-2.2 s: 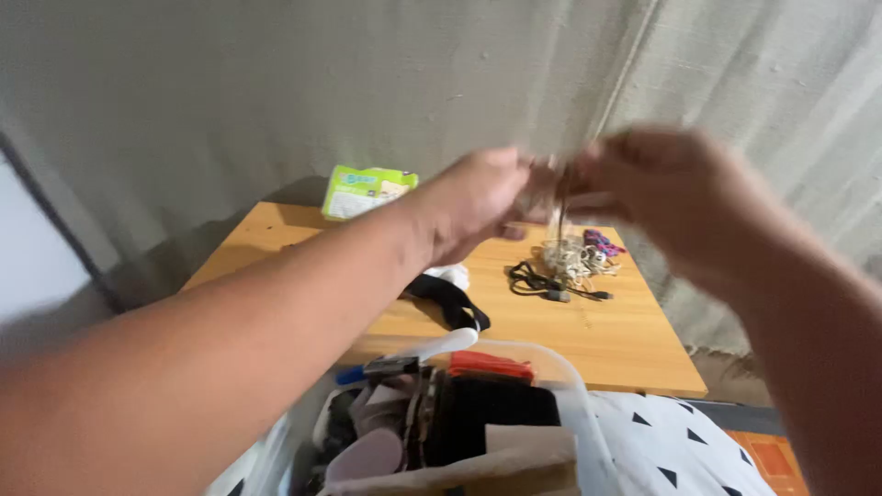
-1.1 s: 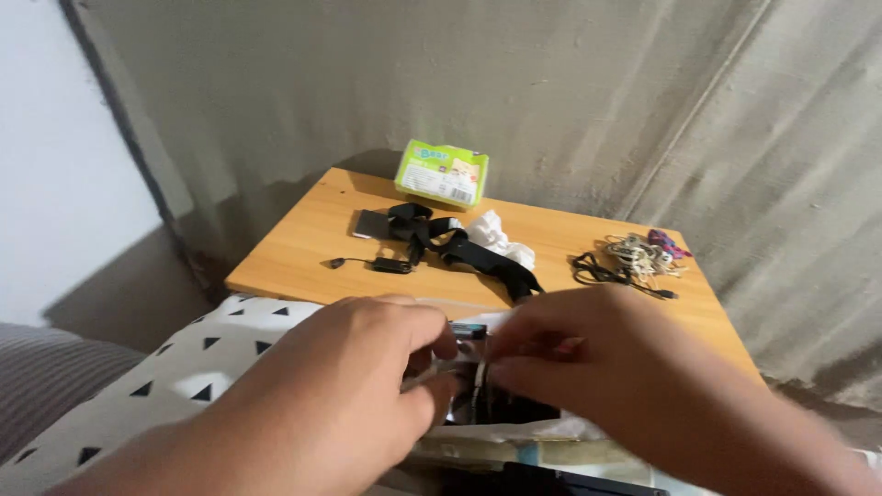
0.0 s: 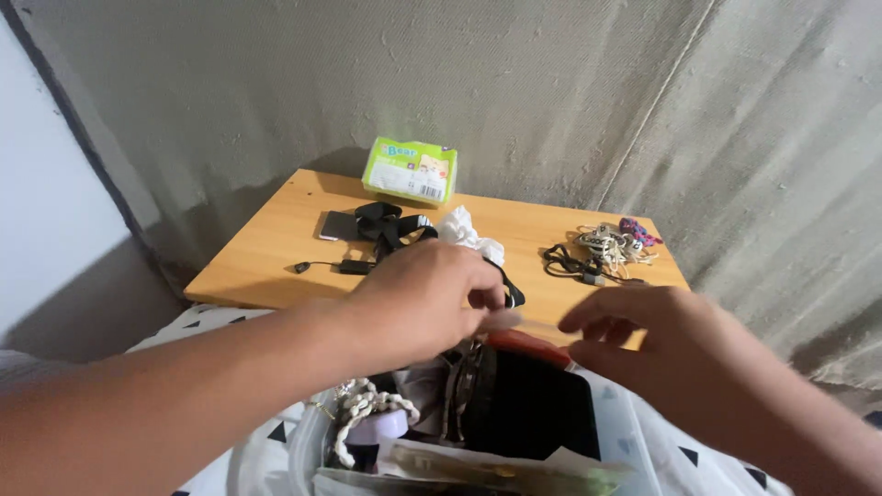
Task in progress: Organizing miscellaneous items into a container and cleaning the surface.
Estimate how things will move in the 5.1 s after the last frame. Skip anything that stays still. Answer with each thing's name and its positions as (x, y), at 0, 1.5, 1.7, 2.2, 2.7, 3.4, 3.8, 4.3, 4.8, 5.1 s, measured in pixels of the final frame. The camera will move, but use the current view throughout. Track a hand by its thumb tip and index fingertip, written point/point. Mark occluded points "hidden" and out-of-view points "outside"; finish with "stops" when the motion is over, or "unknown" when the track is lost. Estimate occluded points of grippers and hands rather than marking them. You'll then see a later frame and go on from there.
black USB cable: (573, 266) (573, 266) (605, 275) (600, 241) (395, 350) (391, 381) (391, 381) (391, 381) hidden hidden
tangled bundle of white and purple cords: (616, 244) (616, 244) (616, 244) (616, 244) (616, 244) (616, 244) (592, 244) (400, 295) (384, 385) (404, 378)
left hand: (489, 314)/(496, 299) (559, 247)/(563, 237) (576, 272)/(579, 262) (575, 240)/(583, 229) (361, 391)/(365, 364) (476, 272)/(461, 275) (572, 245)/(577, 237) (380, 295)/(397, 267) (378, 381)/(387, 352) (347, 250)/(345, 242)
right hand: (576, 360)/(574, 343) (618, 276)/(615, 257) (597, 289)/(590, 269) (597, 259)/(603, 250) (399, 360)/(381, 335) (600, 241)/(628, 195) (588, 248)/(582, 235) (394, 334)/(395, 291) (391, 389)/(375, 350) (493, 238)/(486, 228)

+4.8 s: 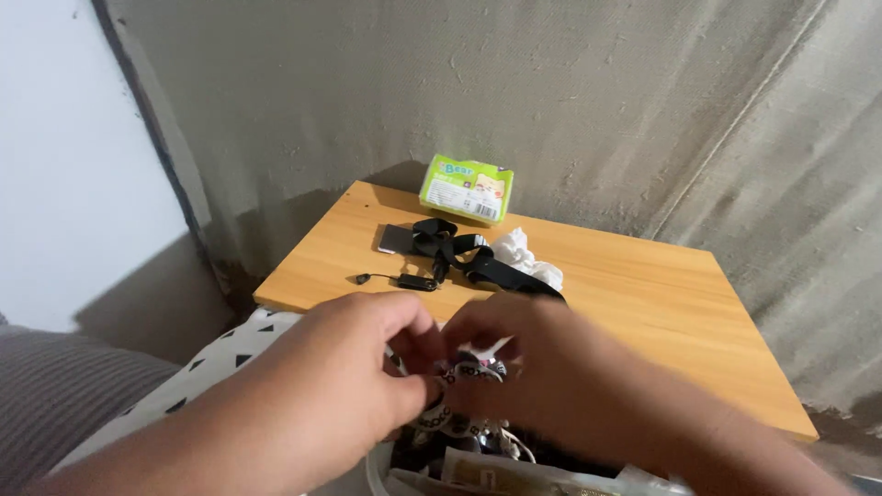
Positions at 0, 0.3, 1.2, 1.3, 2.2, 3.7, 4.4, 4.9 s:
clear plastic container: (517, 455) (517, 455) (548, 403) (600, 372) (659, 249) (681, 242) stops
tangled bundle of white and purple cords: (462, 386) (621, 207) stops
small photo card: (397, 240) (397, 240) (397, 240) (397, 240) (397, 240) (397, 240) (390, 200) (652, 115)
left hand: (438, 383)/(446, 356) (407, 253)/(405, 245) (445, 326)/(421, 341) (482, 265)/(445, 291) (589, 205)/(574, 228) (395, 218)/(397, 203) (377, 182)/(382, 183) (629, 121)/(624, 128)
right hand: (448, 393)/(433, 352) (548, 254)/(540, 243) (731, 439)/(735, 429) (784, 410)/(764, 382) (755, 245)/(738, 235) (703, 149)/(704, 146) (510, 255)/(510, 251) (700, 104)/(703, 98)

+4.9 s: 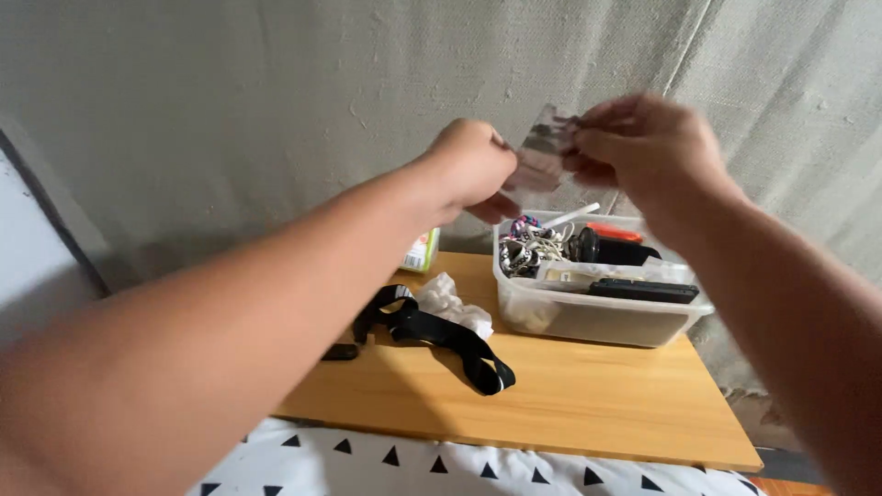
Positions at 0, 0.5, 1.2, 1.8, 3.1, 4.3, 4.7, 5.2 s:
small photo card: (543, 149) (530, 236) (551, 212) (529, 262) stops
black Nike lanyard: (434, 332) (434, 332) (434, 332) (434, 332) (412, 326) (326, 282) (253, 269) (291, 288)
crumpled white wipe: (453, 304) (453, 304) (453, 304) (453, 304) (507, 362) (452, 397) stops
left hand: (523, 157)/(522, 163) (524, 243)/(524, 222) (536, 212)/(545, 206) (482, 215)/(490, 218) (370, 278)/(373, 271) (301, 130)/(331, 149) (222, 74)/(291, 105) (306, 166)/(365, 218)
right hand: (584, 134)/(588, 127) (543, 267)/(544, 256) (569, 195)/(558, 191) (554, 206)/(546, 199) (502, 371)/(510, 329) (346, 367)/(310, 425) (370, 274)/(363, 243) (348, 246)/(338, 194)

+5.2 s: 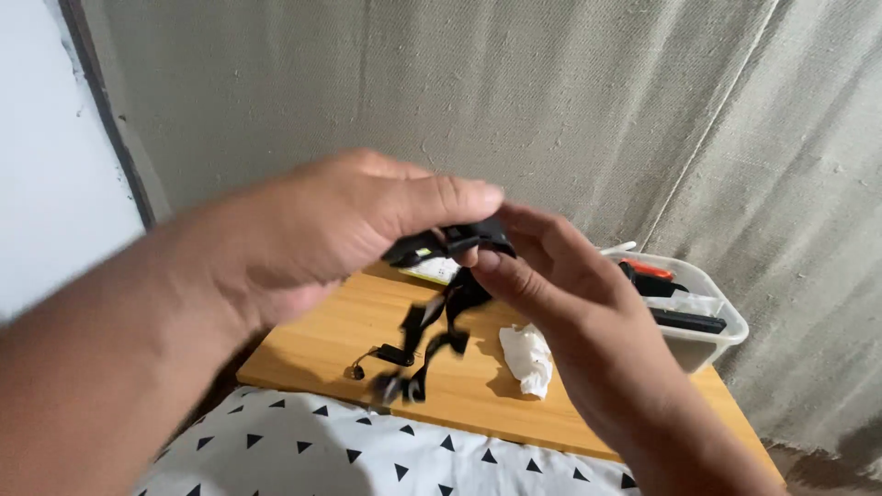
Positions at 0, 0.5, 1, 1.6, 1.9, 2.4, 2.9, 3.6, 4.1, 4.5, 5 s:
black Nike lanyard: (455, 276) (479, 415) (531, 328) (541, 337) (519, 288) (478, 294) (489, 328) (493, 305) (560, 318) (551, 312) (483, 317)
left hand: (469, 197)/(486, 235) (340, 417)/(325, 427) (442, 311)/(434, 322) (530, 254)/(518, 290) (486, 173)/(487, 205) (354, 228)/(342, 237) (401, 254)/(399, 273) (378, 246)/(367, 247) (409, 267)/(388, 290) (375, 254)/(377, 270) (484, 184)/(514, 199)
right hand: (485, 252)/(468, 216) (580, 375)/(567, 404) (631, 358)/(626, 342) (593, 291)/(551, 292) (578, 365)/(548, 363) (683, 361)/(654, 377) (687, 388)/(659, 402) (699, 400)/(674, 407) (826, 365)/(813, 371) (810, 351)/(761, 349) (699, 354)/(661, 300)

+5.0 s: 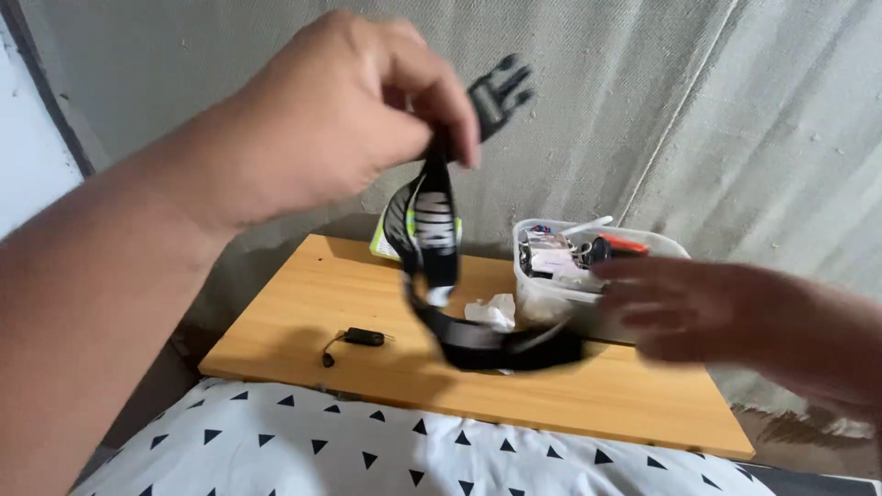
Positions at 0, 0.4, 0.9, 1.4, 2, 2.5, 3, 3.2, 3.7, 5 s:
black Nike lanyard: (438, 282) (462, 320) (545, 241) (499, 281) (482, 382) (465, 368) (459, 349) (470, 352) (503, 363) (486, 345)
left hand: (432, 140)/(464, 155) (539, 192)/(529, 223) (473, 324)/(471, 336) (224, 302)/(238, 307) (499, 313)/(515, 319) (511, 298)/(533, 313) (486, 282)/(497, 300) (505, 285)/(524, 298) (515, 318)/(546, 341) (501, 302)/(524, 326)
right hand: (655, 312)/(621, 261) (581, 162)/(548, 173) (692, 144)/(703, 134) (725, 239)/(722, 249) (543, 296)/(531, 282) (543, 292)/(548, 266) (514, 328)/(518, 298) (559, 284)/(555, 262) (551, 285)/(565, 268) (530, 313)/(537, 275)

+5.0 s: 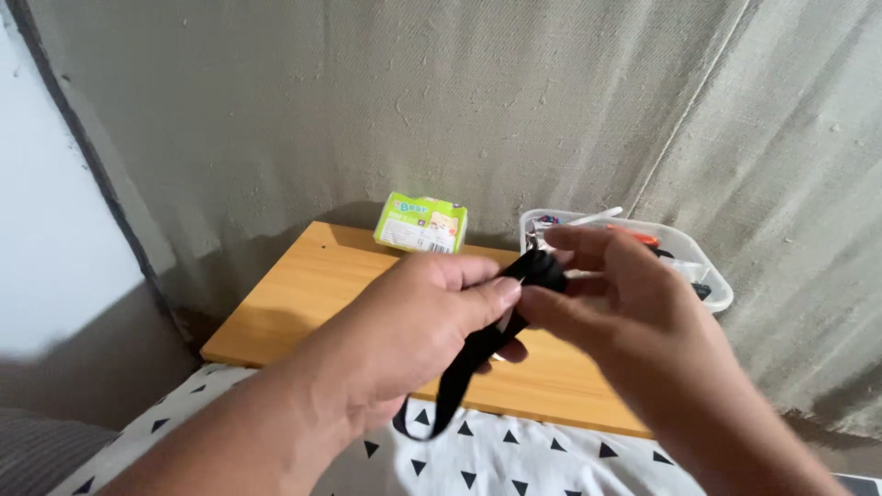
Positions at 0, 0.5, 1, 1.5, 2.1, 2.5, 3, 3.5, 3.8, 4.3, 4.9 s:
black Nike lanyard: (496, 324) (488, 331) (522, 306) (579, 228) (566, 257) stops
crumpled white wipe: (504, 335) (504, 335) (504, 335) (504, 335) (504, 335) (504, 335) (469, 322) (543, 250) (527, 302) (390, 275) (391, 283)
left hand: (511, 283)/(533, 308) (482, 279)/(516, 327) (523, 291)/(527, 322) (556, 216)/(567, 217) (534, 253)/(552, 247) (451, 201)/(454, 201) (455, 329)/(471, 321) (543, 244)/(531, 252) (508, 293)/(504, 285) (438, 300)/(449, 304) (445, 282)/(442, 313)
right hand: (539, 295)/(547, 258) (504, 345)/(500, 298) (548, 305)/(554, 277) (602, 237)/(598, 221) (583, 269)/(585, 254) (579, 240)/(579, 220) (484, 338)/(473, 324) (548, 255)/(547, 260) (530, 320)/(529, 296) (442, 291)/(455, 316) (450, 303)/(449, 298)

